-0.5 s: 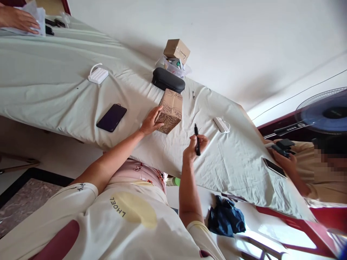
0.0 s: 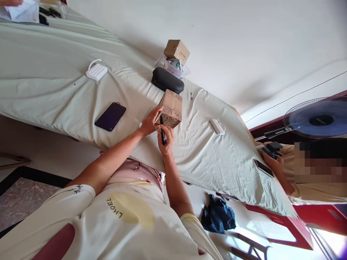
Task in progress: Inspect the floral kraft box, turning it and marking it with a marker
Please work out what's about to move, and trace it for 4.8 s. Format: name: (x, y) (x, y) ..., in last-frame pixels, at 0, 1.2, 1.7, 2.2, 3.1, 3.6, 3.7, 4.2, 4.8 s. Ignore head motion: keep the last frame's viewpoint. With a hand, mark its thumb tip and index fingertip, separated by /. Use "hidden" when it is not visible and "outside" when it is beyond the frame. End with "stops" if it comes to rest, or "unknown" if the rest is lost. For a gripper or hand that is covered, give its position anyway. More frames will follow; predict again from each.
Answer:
black marker pen: (163, 131) (198, 123) (185, 131) stops
dark smartphone with small loop: (111, 116) (111, 116) (111, 116) (111, 116) (132, 115) (156, 129) (158, 130) (165, 132) (149, 118)
left hand: (164, 125)/(162, 107) (160, 126)/(159, 108) (161, 124)/(155, 107) (105, 104)/(98, 99) (134, 124)/(123, 115) (158, 142)/(147, 125) (160, 143)/(148, 124) (166, 144)/(153, 125) (153, 129)/(138, 113)
right hand: (160, 132)/(159, 127) (191, 123)/(197, 118) (178, 132)/(182, 128) (185, 128)/(186, 127) (199, 127)/(199, 125) (147, 157)/(150, 148) (149, 155)/(151, 150) (156, 152)/(156, 153) (159, 150)/(158, 142)

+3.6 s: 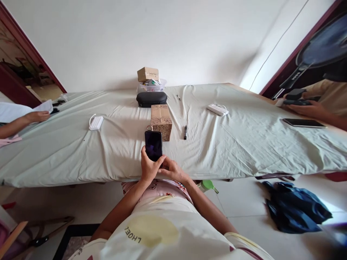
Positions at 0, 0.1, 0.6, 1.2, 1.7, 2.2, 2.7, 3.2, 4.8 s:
floral kraft cardboard box: (162, 121) (162, 121) (162, 121) (162, 121) (162, 121) (163, 122) (156, 126) (159, 129) (158, 128)
dark smartphone with small loop: (153, 145) (155, 145) (160, 144) (142, 139) (119, 147) (117, 151) stops
left hand: (162, 155)/(146, 145) (163, 155)/(146, 144) (168, 154)/(149, 143) (151, 146)/(133, 140) (124, 150)/(113, 150) (146, 140)/(141, 133) (150, 134)/(143, 127) (146, 133)/(141, 125) (151, 139)/(144, 135)
right hand: (157, 173)/(157, 164) (157, 171)/(159, 165) (162, 165)/(165, 165) (164, 162)/(161, 155) (170, 142)/(167, 139) (173, 125)/(172, 121) (166, 138)/(168, 138) (157, 149)/(156, 150) (174, 141)/(174, 132)

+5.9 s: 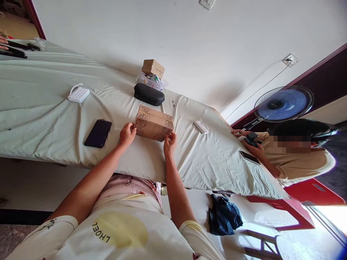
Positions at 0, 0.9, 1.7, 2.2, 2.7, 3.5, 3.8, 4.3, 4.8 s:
left hand: (134, 128)/(134, 127) (133, 131)/(133, 129) (136, 126)/(136, 122) (147, 136)/(145, 125) (143, 131)/(146, 126) (148, 136)/(148, 127) (147, 134)/(148, 128) (143, 131)/(147, 129) (138, 127)/(141, 126)
right hand: (167, 135)/(168, 133) (170, 138)/(176, 133) (170, 135)/(171, 132) (150, 139)/(147, 133) (168, 133)/(165, 135) (150, 140)/(147, 136) (146, 140)/(145, 131) (164, 134)/(166, 127) (169, 133)/(167, 133)

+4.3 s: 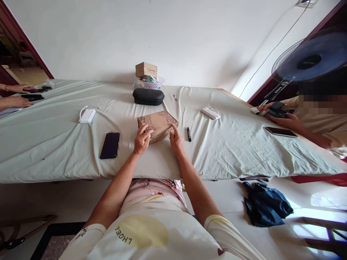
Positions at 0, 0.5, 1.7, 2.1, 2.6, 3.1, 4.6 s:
left hand: (148, 134)/(153, 131) (143, 132)/(147, 129) (148, 138)/(138, 133) (149, 135)/(135, 130) (141, 130)/(138, 130) (141, 135)/(141, 136) (150, 136)/(154, 128)
right hand: (170, 132)/(171, 125) (175, 130)/(174, 130) (163, 136)/(171, 129) (161, 134)/(170, 127) (178, 130)/(179, 125) (169, 134)/(171, 131) (168, 134)/(165, 128)

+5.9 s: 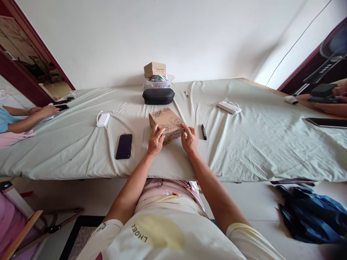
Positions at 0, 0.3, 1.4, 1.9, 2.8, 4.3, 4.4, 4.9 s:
floral kraft cardboard box: (167, 125) (167, 124) (163, 120) (166, 121) (172, 118) (172, 121) (174, 121) (171, 123)
left hand: (163, 135)/(165, 128) (162, 135)/(160, 125) (156, 133)/(155, 125) (161, 132)/(159, 123) (166, 130)/(167, 122) (164, 140)/(167, 138) (164, 138)/(167, 138) (159, 133)/(160, 130)
right hand: (183, 132)/(181, 124) (182, 134)/(182, 124) (176, 132)/(178, 130) (176, 131)/(179, 135) (167, 136)/(166, 126) (182, 133)/(181, 122) (184, 132)/(185, 122) (186, 129)/(185, 133)

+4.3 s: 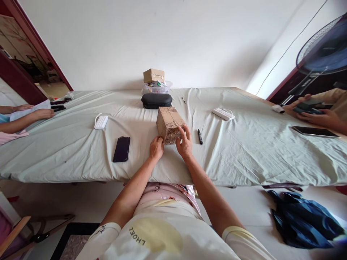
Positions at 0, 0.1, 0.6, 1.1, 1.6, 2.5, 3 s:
left hand: (162, 143)/(164, 142) (162, 142)/(165, 142) (157, 137)/(158, 134) (159, 138)/(160, 132) (161, 140)/(162, 132) (160, 138)/(163, 134) (153, 136)/(154, 130)
right hand: (179, 137)/(179, 127) (181, 137)/(182, 126) (183, 133)/(182, 138) (168, 140)/(169, 131) (180, 137)/(179, 129) (182, 135)/(181, 129) (185, 136)/(184, 129)

